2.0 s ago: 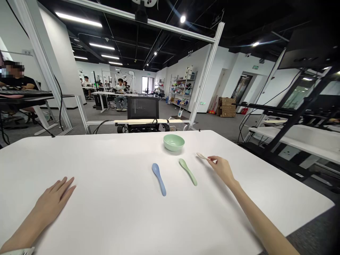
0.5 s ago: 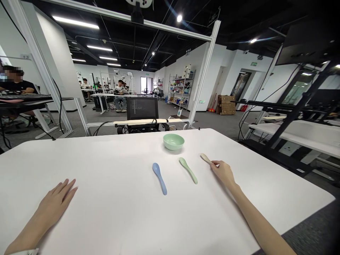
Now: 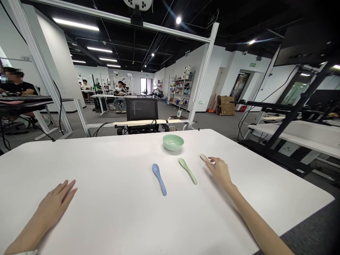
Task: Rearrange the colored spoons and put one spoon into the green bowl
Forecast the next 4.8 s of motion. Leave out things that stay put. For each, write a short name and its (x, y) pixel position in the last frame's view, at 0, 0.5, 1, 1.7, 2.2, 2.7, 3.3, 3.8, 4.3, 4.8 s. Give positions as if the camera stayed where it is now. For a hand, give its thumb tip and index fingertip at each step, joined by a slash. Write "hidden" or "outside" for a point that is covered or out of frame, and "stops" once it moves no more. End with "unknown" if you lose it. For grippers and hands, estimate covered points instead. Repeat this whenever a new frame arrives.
green spoon: (188, 170) (176, 170) (147, 181) (159, 179) stops
blue spoon: (160, 179) (160, 179) (160, 178) (188, 170) stops
left hand: (72, 190)/(72, 183) (144, 178)/(143, 186) (152, 168)/(145, 184) (162, 177)/(156, 175) (162, 180)/(156, 176) (162, 181)/(156, 177) (161, 182)/(156, 177) (161, 182)/(156, 176) (119, 169)/(117, 179) (76, 188)/(83, 182)
right hand: (205, 160)/(207, 160) (176, 173)/(177, 173) (157, 178)/(157, 173) (189, 173)/(187, 166) (188, 173)/(186, 166) (187, 173)/(186, 166) (187, 173)/(186, 166) (187, 173)/(186, 166) (193, 164)/(190, 162) (191, 164)/(186, 160)

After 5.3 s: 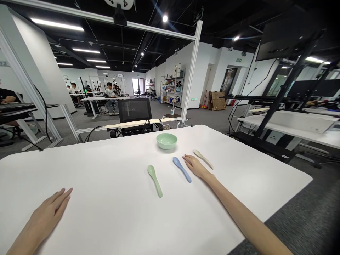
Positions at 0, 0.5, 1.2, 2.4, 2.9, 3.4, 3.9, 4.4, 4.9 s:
beige spoon: (203, 159) hidden hidden (172, 143) (172, 143) (172, 143) (171, 143) (169, 143) (172, 142)
left hand: (69, 198)/(77, 191) (68, 198)/(70, 190) (67, 198)/(70, 190) (68, 198)/(71, 190) (68, 198)/(71, 190) (67, 198)/(71, 190) (68, 198)/(71, 190) (68, 199)/(72, 190) (77, 194)/(80, 188)
right hand: (186, 161)/(181, 158) (194, 157)/(190, 153) unknown

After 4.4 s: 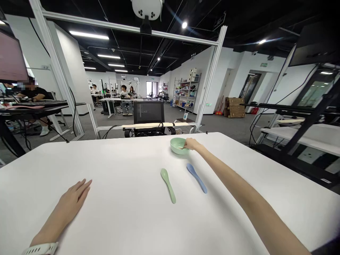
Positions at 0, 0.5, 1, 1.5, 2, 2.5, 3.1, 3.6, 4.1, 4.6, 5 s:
beige spoon: (183, 148) (187, 147) (156, 179) (158, 188) (164, 184) stops
green spoon: (168, 185) (168, 185) (168, 185) (172, 185) (213, 166) (225, 170) (228, 171) stops
left hand: (87, 189)/(90, 181) (95, 186)/(97, 181) (163, 177)/(162, 190) (165, 178)/(157, 194) (169, 183)/(164, 182) (170, 180)/(164, 186) (164, 177)/(165, 188) (164, 178)/(165, 189) (163, 177)/(165, 189) (104, 174)/(103, 172) (87, 185)/(88, 178)
right hand: (183, 148)/(185, 149) (188, 148)/(186, 150) (158, 183)/(155, 189) (168, 184)/(165, 180) (209, 167)/(205, 162) (222, 171)/(218, 166) (222, 170)/(221, 167) (224, 170)/(221, 167) (224, 170)/(222, 166) (209, 164)/(205, 159) (201, 167)/(196, 163)

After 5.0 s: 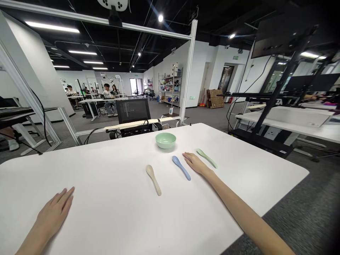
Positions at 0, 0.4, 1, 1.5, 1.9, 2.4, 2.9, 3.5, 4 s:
beige spoon: (154, 180) (154, 180) (154, 180) (155, 177) (168, 140) (167, 142) (171, 143) stops
right hand: (186, 158)/(182, 155) (185, 158)/(181, 156) (174, 160)/(172, 159) (156, 179)/(157, 176) (170, 143)/(167, 143) (169, 142)/(168, 143) (175, 142)/(173, 139) (185, 159)/(182, 157) (184, 150)/(181, 147)

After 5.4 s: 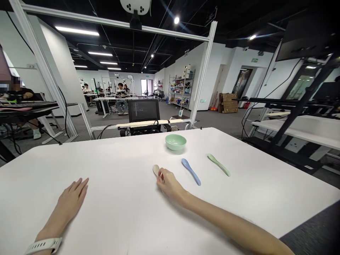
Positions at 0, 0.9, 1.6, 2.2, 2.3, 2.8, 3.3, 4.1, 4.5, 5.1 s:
green spoon: (219, 164) (219, 164) (219, 164) (219, 164) (219, 164) (199, 163) (191, 168) stops
blue spoon: (191, 171) (191, 171) (191, 169) (209, 164) (209, 161) (209, 161) (209, 161) (209, 163) (215, 162) (215, 162)
right hand: (160, 179)/(159, 179) (157, 180)/(156, 179) (190, 169)/(190, 169) (210, 159)/(214, 160) (214, 159)/(218, 160) (195, 161)/(199, 166) (188, 167)/(197, 174) (206, 163)/(209, 166) (213, 160)/(215, 164) (214, 160)/(216, 164)

